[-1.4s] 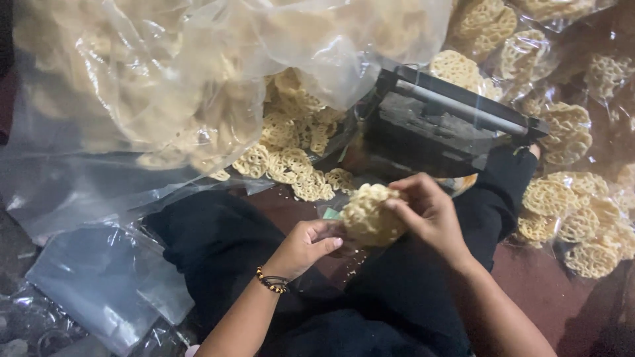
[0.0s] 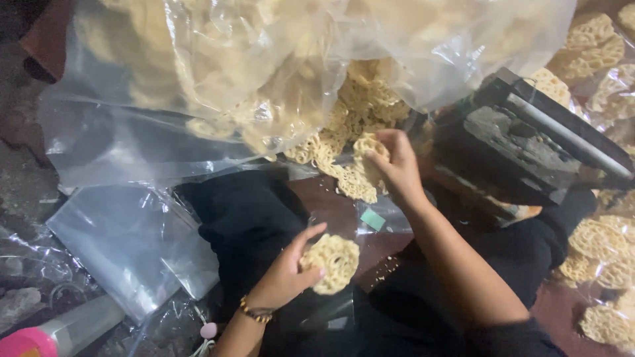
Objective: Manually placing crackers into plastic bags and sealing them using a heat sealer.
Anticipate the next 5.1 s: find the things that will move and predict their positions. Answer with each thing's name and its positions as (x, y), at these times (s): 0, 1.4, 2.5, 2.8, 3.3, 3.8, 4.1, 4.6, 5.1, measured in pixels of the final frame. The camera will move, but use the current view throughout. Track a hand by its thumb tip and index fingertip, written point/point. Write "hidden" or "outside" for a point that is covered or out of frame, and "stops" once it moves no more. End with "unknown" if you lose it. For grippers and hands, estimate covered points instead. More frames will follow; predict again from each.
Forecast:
small clear plastic bag: (329, 266) (355, 290) (406, 277) (417, 294) (408, 309) (418, 294) (431, 306) (436, 293) (451, 295)
round lattice cracker: (330, 264) (352, 311) (402, 287) (402, 303) (388, 328) (405, 320) (422, 330) (418, 319) (439, 322)
round lattice cracker: (370, 159) (355, 292) (412, 274) (413, 292) (396, 317) hidden hidden hidden hidden
round lattice cracker: hidden hidden (481, 225) (470, 255) (425, 281) (430, 267) (434, 290) (434, 294) (455, 292)
left hand: (319, 277)/(325, 227) (349, 289)/(355, 266) (405, 282)/(414, 233) (406, 297)/(417, 247) (409, 306)/(405, 270) (412, 266)/(418, 254) (424, 277)/(432, 253) (430, 291)/(441, 259) (450, 273)/(471, 255)
right hand: (370, 160)/(374, 140) (349, 185)/(348, 179) (509, 218)/(500, 184) (493, 241)/(477, 213) (431, 269)/(429, 251) (440, 274)/(444, 271) (451, 288)/(458, 285) (476, 279)/(482, 263) (510, 285)/(497, 274)

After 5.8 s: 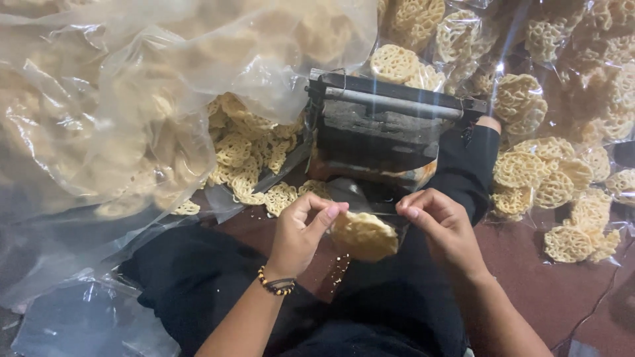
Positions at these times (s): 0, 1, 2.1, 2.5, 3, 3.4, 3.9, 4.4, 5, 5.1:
small clear plastic bag: (367, 230) (386, 150) (377, 236) (346, 262) (332, 310) hidden hidden hidden hidden hidden
round lattice cracker: (364, 235) (386, 143) (377, 236) (346, 260) (334, 310) hidden hidden hidden hidden hidden
left hand: (336, 205)/(337, 211) (362, 109)/(362, 111) (353, 211)/(357, 205) (300, 246)/(299, 207) (311, 328)/(301, 304) (316, 255)/(313, 234) (313, 259)/(311, 245) (324, 244)/(320, 229) (323, 245)/(319, 229) (324, 245)/(316, 224)
right hand: (408, 209)/(406, 212) (430, 116)/(430, 121) (400, 216)/(396, 213) (359, 303)/(366, 237) (343, 328)/(337, 301) (459, 179)/(447, 113) (322, 246)/(324, 230) outside (548, 345)/(561, 340) (569, 342)/(587, 335)

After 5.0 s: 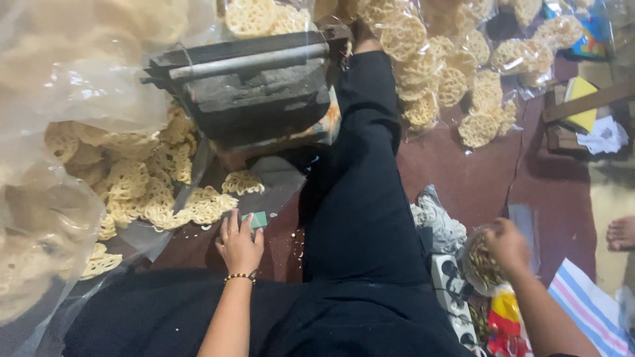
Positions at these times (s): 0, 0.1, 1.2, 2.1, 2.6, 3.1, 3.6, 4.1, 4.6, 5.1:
small clear plastic bag: hidden hidden (176, 317) (159, 349) (162, 318) (191, 310) (213, 293) (193, 297) (197, 294) (247, 305)
round lattice cracker: hidden hidden hidden hidden (182, 278) (187, 302) (188, 288) (188, 281) (194, 281) (256, 317)
round lattice cracker: hidden hidden hidden hidden (137, 262) (163, 284) (174, 270) (177, 276) (169, 277) (229, 257)
left hand: (262, 233)/(252, 218) (264, 232)/(248, 215) (152, 354)/(144, 343) outside/(115, 348) (113, 312)/(119, 296) (161, 302)/(161, 274) (202, 291)/(191, 264) (183, 282)/(176, 255) (196, 280)/(180, 243) (250, 320)/(249, 282)
right hand: (490, 234)/(499, 225) (504, 225)/(516, 212) (203, 212)/(199, 185) (125, 178)/(127, 174) (191, 270)/(154, 263) (205, 287)/(188, 287) (213, 273)/(181, 264) (200, 271)/(186, 269) (206, 268)/(193, 270) (241, 246)/(228, 236)

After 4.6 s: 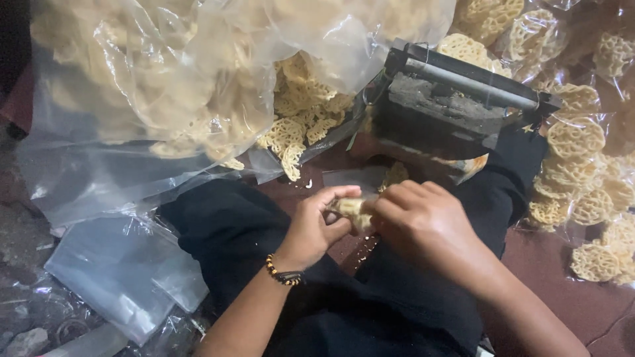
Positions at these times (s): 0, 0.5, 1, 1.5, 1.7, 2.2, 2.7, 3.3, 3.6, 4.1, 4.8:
small clear plastic bag: (355, 233) (355, 268) (344, 272) (321, 279) (312, 277) (278, 225) (323, 240) (342, 258) (350, 245) (373, 239) (393, 229)
round lattice cracker: (359, 222) (347, 283) (339, 289) (318, 292) (312, 290) (277, 237) (321, 263) (337, 284) (346, 262) (371, 248) (389, 238)
round lattice cracker: (352, 207) (372, 222) (362, 247) (328, 268) (315, 272) (280, 218) (321, 246) hidden hidden hidden hidden
round lattice cracker: hidden hidden hidden hidden hidden (297, 144) (325, 219) (349, 251) (354, 245) (373, 237) (392, 228)
left hand: (352, 223)/(357, 189) (344, 281)/(351, 253) (338, 267)/(348, 246) (312, 243)/(328, 233) (308, 279)/(313, 249) (283, 249)/(273, 212) (327, 247)/(322, 219) (339, 224)/(345, 205) (325, 219)/(344, 196) (346, 218)/(348, 205) (360, 219)/(366, 207)
right hand: (382, 219)/(376, 214) (388, 220)/(380, 207) (380, 235)/(370, 226) (337, 262)/(325, 257) (304, 211)/(297, 207) (307, 145)/(302, 129) (330, 209)/(331, 202) (360, 228)/(362, 228) (393, 212)/(389, 212) (420, 235)/(412, 229) (450, 225)/(445, 224)

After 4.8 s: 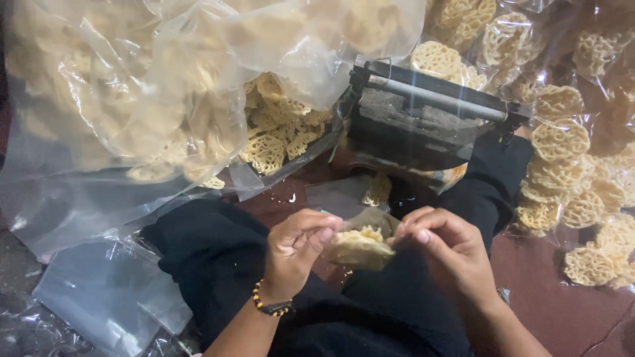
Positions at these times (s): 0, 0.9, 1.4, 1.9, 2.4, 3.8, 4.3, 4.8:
small clear plastic bag: (362, 243) (433, 179) (412, 156) (412, 165) (370, 226) hidden hidden hidden
small clear plastic bag: hidden hidden hidden hidden hidden (339, 198) (339, 212) (308, 224)
round lattice cracker: (359, 252) (433, 178) (404, 177) (402, 180) (366, 241) hidden hidden hidden
round lattice cracker: (361, 242) (435, 175) (419, 149) (416, 162) (371, 227) hidden hidden hidden
left hand: (329, 235)/(334, 223) (400, 171)/(400, 171) (396, 104)/(395, 107) (401, 125)/(402, 128) (321, 207)/(326, 202) unknown
right hand: (419, 235)/(414, 235) (468, 181)/(464, 177) (469, 124)/(465, 128) (467, 143)/(468, 134) (440, 224)/(430, 214) (332, 202)/(336, 177) (329, 198)/(329, 178) (304, 228)/(298, 189)

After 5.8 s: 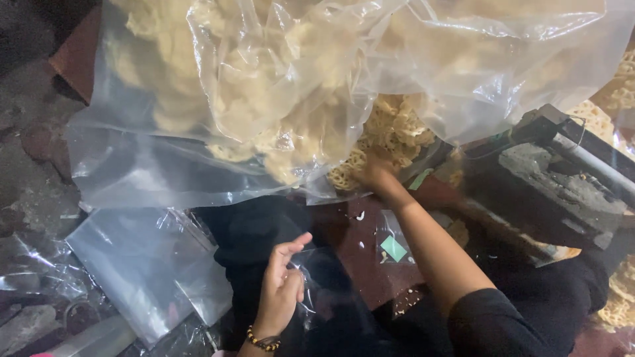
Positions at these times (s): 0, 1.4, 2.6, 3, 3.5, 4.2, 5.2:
small clear plastic bag: (319, 288) (400, 282) (401, 288) (400, 289) (398, 298) (387, 316) (327, 291)
round lattice cracker: hidden (400, 255) (394, 259) (387, 266) (387, 276) (379, 297) (330, 307)
left hand: (298, 280)/(303, 252) (376, 287)/(374, 222) (395, 300)/(389, 269) (397, 303)/(394, 256) (388, 288)/(385, 247) (374, 283)/(379, 224) (317, 328)/(332, 292)
right hand: (349, 175)/(363, 154) (424, 271)/(419, 222) (428, 269)/(431, 246) (418, 270)/(418, 243) (428, 266)/(424, 261) (430, 334)/(429, 302) (414, 98)/(432, 89)

